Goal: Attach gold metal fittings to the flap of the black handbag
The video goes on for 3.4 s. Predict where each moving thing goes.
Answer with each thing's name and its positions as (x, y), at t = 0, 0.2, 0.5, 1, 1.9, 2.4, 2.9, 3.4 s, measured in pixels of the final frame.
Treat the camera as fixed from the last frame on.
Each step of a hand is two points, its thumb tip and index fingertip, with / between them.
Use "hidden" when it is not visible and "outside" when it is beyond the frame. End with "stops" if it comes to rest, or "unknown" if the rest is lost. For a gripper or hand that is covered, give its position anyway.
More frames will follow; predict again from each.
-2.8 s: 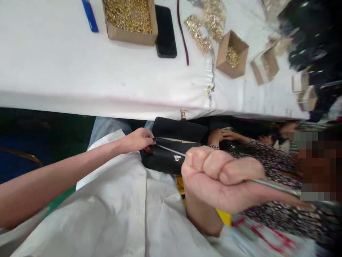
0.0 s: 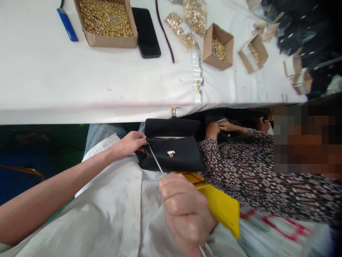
long metal rod tool: (176, 197) (179, 196) (186, 195) (194, 194) (208, 162) (214, 181) (208, 187) (199, 195)
right hand: (171, 213)/(191, 215) (172, 215)/(188, 211) (185, 218)/(195, 214) (187, 237)/(195, 209) (265, 183)/(219, 174) (276, 213)/(216, 192) unknown

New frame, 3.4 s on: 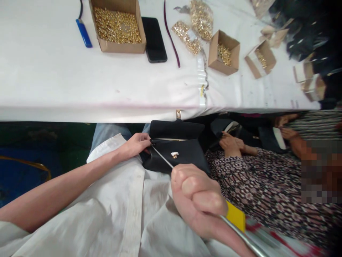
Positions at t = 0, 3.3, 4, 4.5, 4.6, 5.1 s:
long metal rod tool: (200, 194) (209, 186) (181, 94) (203, 80) (204, 76) (206, 73)
right hand: outside/(207, 213) (243, 215)/(197, 186) (191, 96)/(180, 92) (216, 94)/(206, 83) (211, 98)/(205, 84) (163, 144)/(160, 140)

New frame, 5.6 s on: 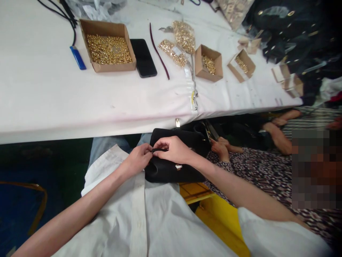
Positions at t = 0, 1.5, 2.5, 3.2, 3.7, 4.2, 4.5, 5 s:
left hand: (151, 155)/(154, 155) (149, 153)/(150, 146) (149, 158)/(151, 152) (151, 156)/(152, 144) (151, 156)/(156, 151) (152, 157)/(154, 161) stops
right hand: (155, 154)/(154, 150) (155, 156)/(149, 151) (158, 156)/(151, 155) (159, 156)/(153, 151) (160, 158)/(162, 147) (161, 161)/(161, 151) (161, 154)/(163, 160) (156, 156)/(156, 160)

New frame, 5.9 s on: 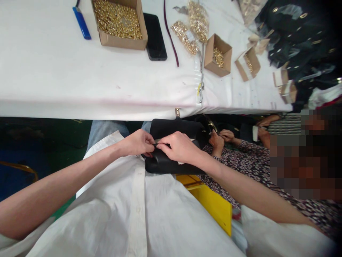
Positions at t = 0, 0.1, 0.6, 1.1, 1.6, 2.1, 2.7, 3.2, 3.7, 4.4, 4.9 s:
black handbag: (174, 151) (174, 151) (175, 152) (175, 152) (175, 152) (175, 152) (175, 152) (169, 150) (167, 146) stops
left hand: (153, 149)/(156, 150) (152, 150)/(157, 150) (153, 150)/(157, 150) (154, 148)/(158, 149) (156, 148)/(159, 149) (160, 147)/(159, 140) (164, 155)/(157, 136) (150, 155)/(160, 128) (152, 155)/(153, 137) (151, 146)/(152, 147) (150, 146)/(152, 136)
right hand: (159, 146)/(160, 149) (159, 146)/(158, 148) (161, 147)/(160, 148) (162, 147)/(161, 149) (162, 147)/(158, 145) (162, 147)/(157, 145) (165, 144)/(161, 144) (159, 140)/(156, 138) (148, 135)/(152, 138) (154, 138)/(156, 141) (151, 138)/(152, 140)

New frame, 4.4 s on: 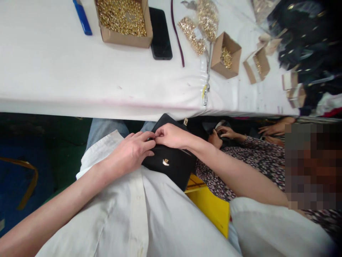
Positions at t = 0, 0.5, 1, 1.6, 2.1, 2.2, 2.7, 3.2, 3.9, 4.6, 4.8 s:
left hand: (152, 151)/(153, 151) (151, 150)/(154, 140) (161, 156)/(158, 137) (163, 160)/(161, 151) (166, 160)/(162, 150) (170, 156)/(162, 148) (158, 153)/(153, 144) (154, 133)/(138, 140) (148, 141)/(154, 139) (149, 143)/(153, 138) (149, 141)/(154, 136)

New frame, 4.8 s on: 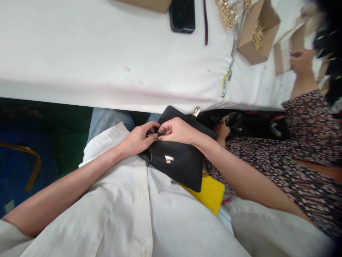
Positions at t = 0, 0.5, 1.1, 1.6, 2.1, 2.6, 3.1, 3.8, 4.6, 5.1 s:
left hand: (158, 135)/(163, 130) (159, 136)/(162, 130) (159, 137)/(161, 130) (158, 138)/(162, 130) (159, 139)/(162, 130) (159, 140)/(162, 130) (160, 141)/(164, 129) (164, 142)/(165, 129) (183, 156)/(167, 127) (171, 153)/(169, 125)
right hand: (160, 140)/(160, 137) (165, 139)/(163, 144) (162, 139)/(163, 145) (162, 140)/(160, 141) (164, 138)/(161, 141) (163, 138)/(160, 140) (164, 139)/(162, 142) (165, 139)/(163, 141) (166, 141)/(172, 144) (168, 138)/(173, 142)

